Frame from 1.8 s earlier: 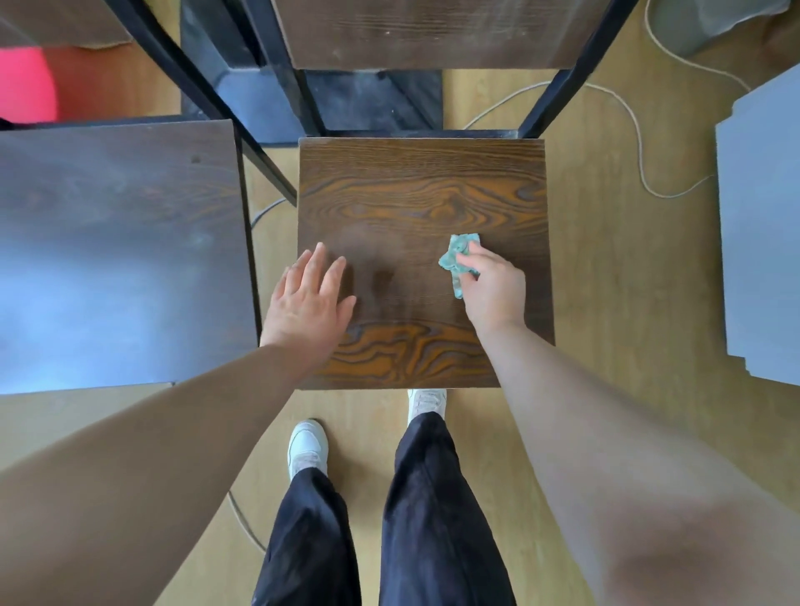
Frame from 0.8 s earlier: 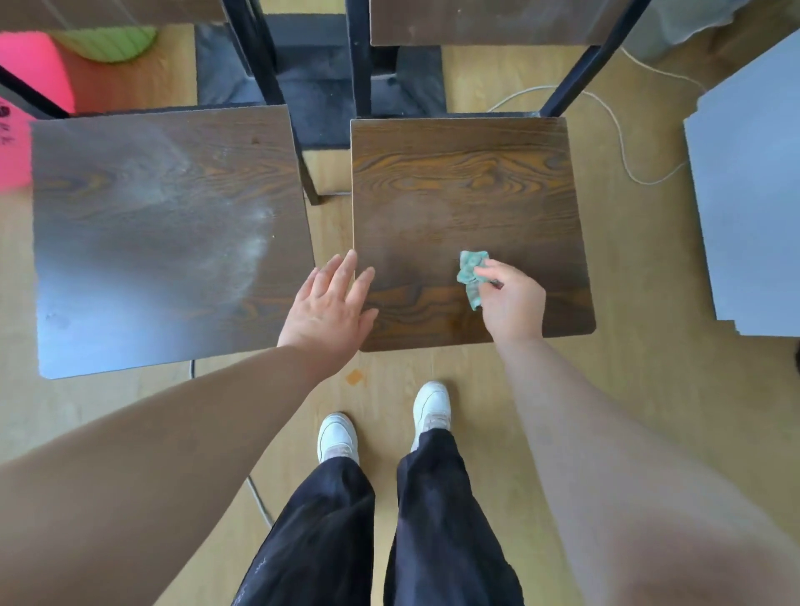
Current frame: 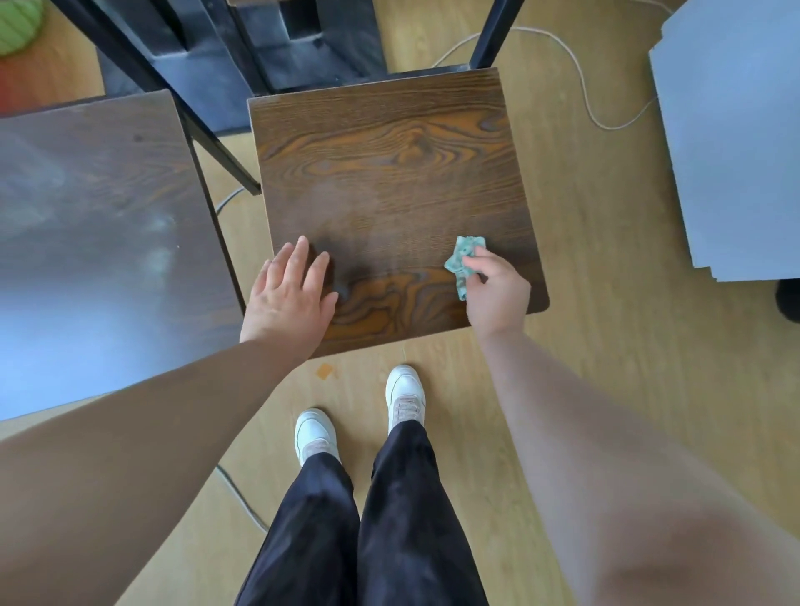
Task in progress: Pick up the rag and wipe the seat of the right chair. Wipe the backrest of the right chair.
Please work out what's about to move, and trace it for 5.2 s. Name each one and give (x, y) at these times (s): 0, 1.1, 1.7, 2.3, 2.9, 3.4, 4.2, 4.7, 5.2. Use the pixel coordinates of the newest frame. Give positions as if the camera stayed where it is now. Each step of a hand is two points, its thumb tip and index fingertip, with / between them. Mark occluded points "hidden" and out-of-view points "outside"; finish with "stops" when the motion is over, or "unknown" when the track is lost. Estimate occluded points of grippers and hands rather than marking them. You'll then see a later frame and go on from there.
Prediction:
small green striped rag: (464, 262) (401, 288) (537, 280) (462, 283) (286, 278) (284, 309) (293, 376) (290, 367) (556, 116)
left hand: (331, 290)/(318, 251) (294, 325)/(278, 285) (444, 296)/(440, 254) (376, 305)/(367, 267) (257, 348)/(234, 309) (247, 357)/(224, 318) (210, 378)/(187, 321) (61, 348)/(88, 231) outside/(429, 155)
right hand: (475, 277)/(467, 258) (420, 301)/(405, 285) (550, 299)/(538, 278) (474, 298)/(466, 281) (311, 284)/(294, 280) (316, 311)/(296, 316) (312, 377)/(291, 358) (329, 382)/(302, 308) (607, 120)/(587, 31)

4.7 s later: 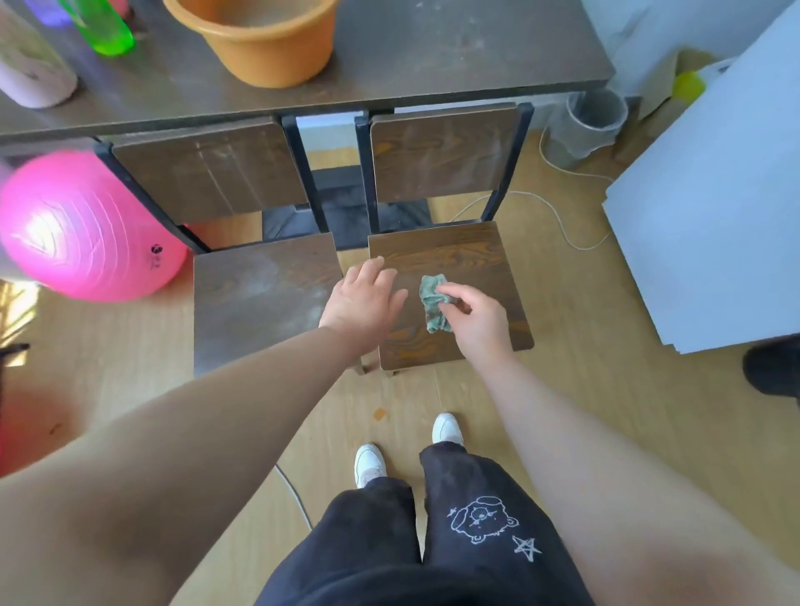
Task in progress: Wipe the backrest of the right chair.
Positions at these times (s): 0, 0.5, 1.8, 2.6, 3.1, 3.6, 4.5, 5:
small green striped rag: (435, 302) (496, 248) (470, 256) (464, 269) (464, 293) (444, 296) (435, 243) (431, 248)
left hand: (399, 287)/(390, 270) (477, 221)/(469, 255) (447, 248)/(449, 255) (426, 280)/(429, 282) (430, 305)/(421, 297) (421, 305)/(406, 287) (402, 300)/(387, 283) (396, 287)/(381, 270)
right hand: (445, 305)/(439, 288) (507, 249)/(502, 232) (493, 252)/(486, 243) (498, 264)/(489, 263) (499, 287)/(491, 283) (446, 306)/(444, 298) (437, 239)/(436, 235) (433, 247)/(434, 235)

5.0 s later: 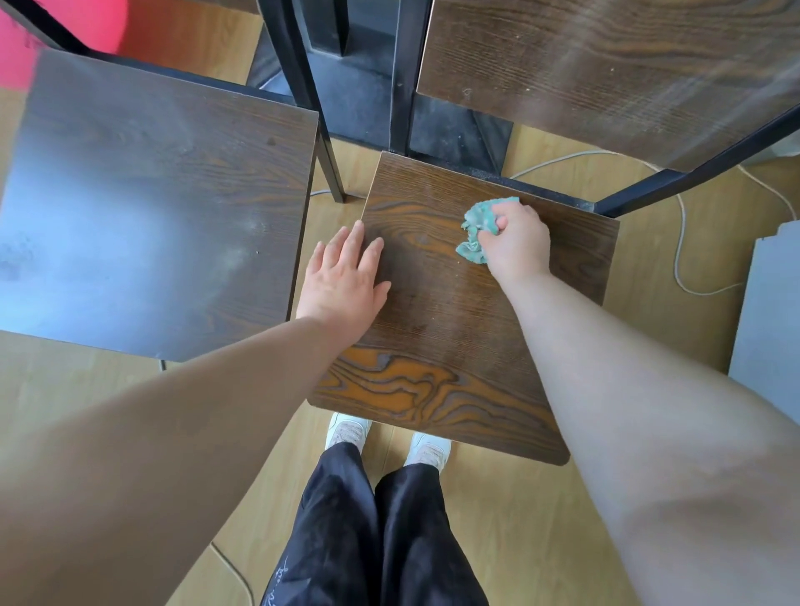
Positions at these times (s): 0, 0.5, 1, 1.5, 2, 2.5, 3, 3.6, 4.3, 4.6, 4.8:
small green striped rag: (481, 227) (423, 320) (378, 439) (446, 387) (528, 142) outside (412, 25) (386, 136) outside outside outside
left hand: (384, 276)/(374, 232) (361, 327)/(352, 284) (334, 396)/(323, 353) (362, 381)/(346, 330) (401, 132)/(373, 50) outside (351, 91)/(341, 25) (333, 147)/(327, 97) (402, 95)/(390, 5) (420, 75)/outside (415, 93)/(406, 9)
right hand: (486, 227)/(497, 204) (432, 329)/(420, 316) (390, 444)/(374, 436) (465, 389)/(446, 367) (556, 151)/(552, 101) outside (419, 39)/(424, 47) (389, 147)/(395, 130) outside outside outside

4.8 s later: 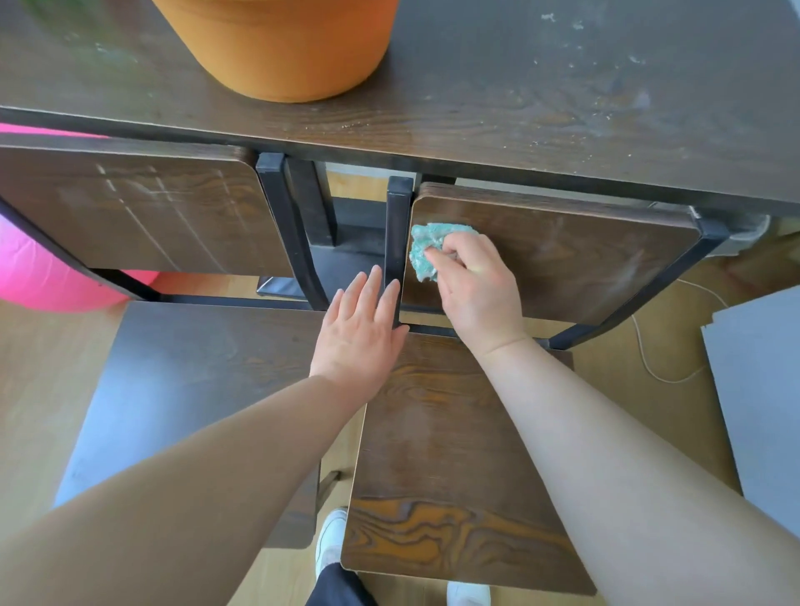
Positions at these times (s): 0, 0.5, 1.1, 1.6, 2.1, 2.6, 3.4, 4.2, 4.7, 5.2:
small green striped rag: (432, 246) (416, 299) (438, 332) (520, 202) (474, 284) (458, 326) (573, 207) (505, 304) (501, 349) (623, 249)
left hand: (403, 321)/(389, 276) (380, 341)/(373, 301) (395, 356)/(386, 312) (458, 300)/(444, 243) (442, 323)/(431, 276) (423, 346)/(416, 303) (500, 311)/(489, 258) (467, 343)/(459, 298) (461, 359)/(454, 313) (539, 313)/(536, 255)
right hand: (436, 256)/(438, 262) (420, 300)/(423, 313) (442, 347)/(442, 342) (526, 227)/(523, 215) (479, 285)/(478, 297) (457, 327)/(462, 338) (581, 229)/(575, 210) (508, 310)/(507, 316) (507, 357)/(507, 360) (622, 277)/(622, 262)

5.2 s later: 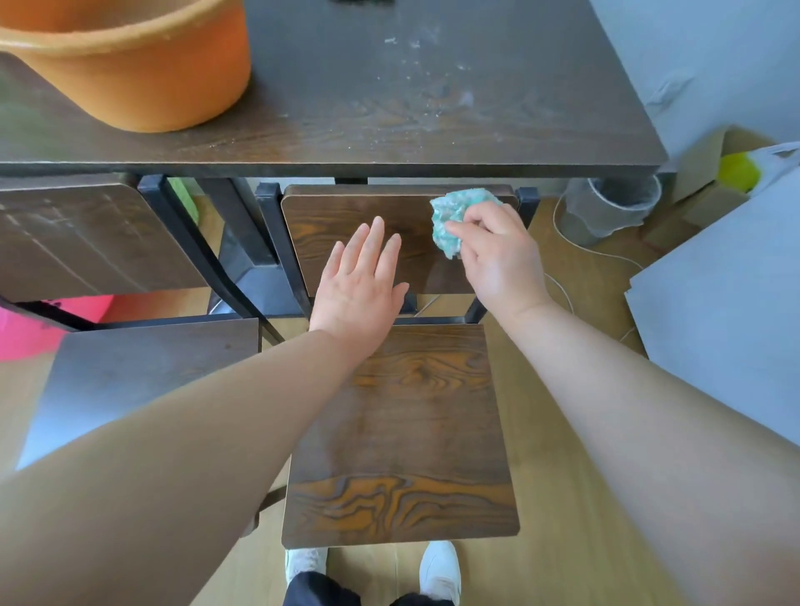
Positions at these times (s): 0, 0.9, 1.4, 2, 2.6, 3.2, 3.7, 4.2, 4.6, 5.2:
small green striped rag: (455, 216) (427, 284) (427, 307) (484, 231) (467, 245) (457, 303) (481, 299) (531, 216) (504, 252) (471, 318)
left hand: (399, 278)/(390, 231) (393, 322)/(384, 284) (388, 334)/(379, 294) (434, 296)/(425, 250) (430, 303)/(422, 264) (419, 329)/(412, 293) (441, 346)/(434, 304) (471, 286)/(464, 239) (459, 310)/(452, 268) (433, 341)/(426, 307)
right hand: (457, 239)/(459, 228) (432, 296)/(433, 288) (428, 321)/(432, 319) (496, 258)/(490, 241) (480, 264)/(475, 249) (463, 312)/(460, 305) (493, 318)/(482, 309) (538, 241)/(535, 223) (513, 265)/(509, 254) (482, 323)/(474, 318)

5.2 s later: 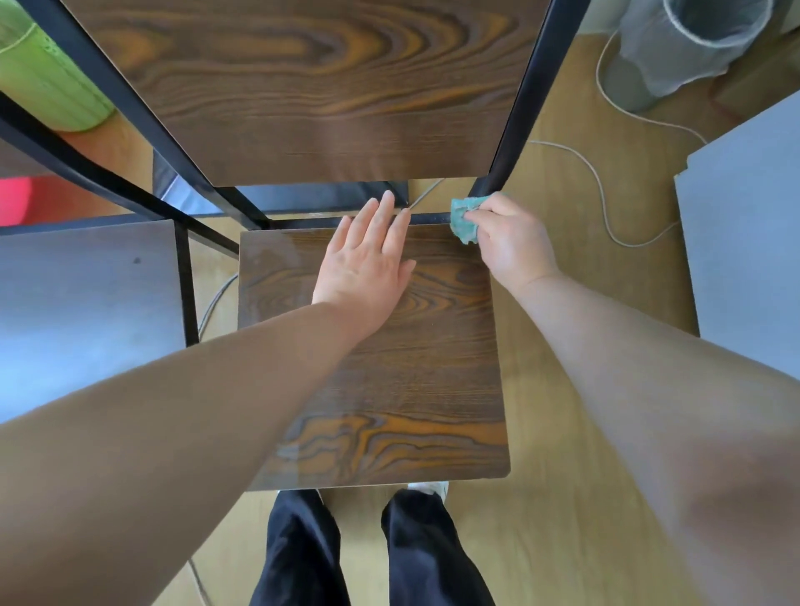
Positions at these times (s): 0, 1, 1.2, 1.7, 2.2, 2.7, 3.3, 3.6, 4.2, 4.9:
small green striped rag: (465, 217) (439, 221) (438, 223) (394, 221) (324, 227) (262, 298) (242, 250) (248, 273) (263, 376) outside
left hand: (405, 254)/(396, 203) (327, 271)/(318, 227) (320, 268)/(311, 222) (270, 270)/(260, 226) (223, 284)/(211, 241) (209, 310)/(193, 268) (194, 322)/(178, 280) (192, 334)/(177, 292) (205, 370)/(184, 324) (338, 126)/(298, 4)
right hand: (480, 225)/(471, 217) (424, 225)/(446, 216) (431, 223)/(449, 214) (391, 231)/(405, 216) (320, 234)/(333, 217) (271, 312)/(266, 305) (249, 254)/(246, 245) (256, 277)/(249, 267) (277, 377)/(264, 373) outside

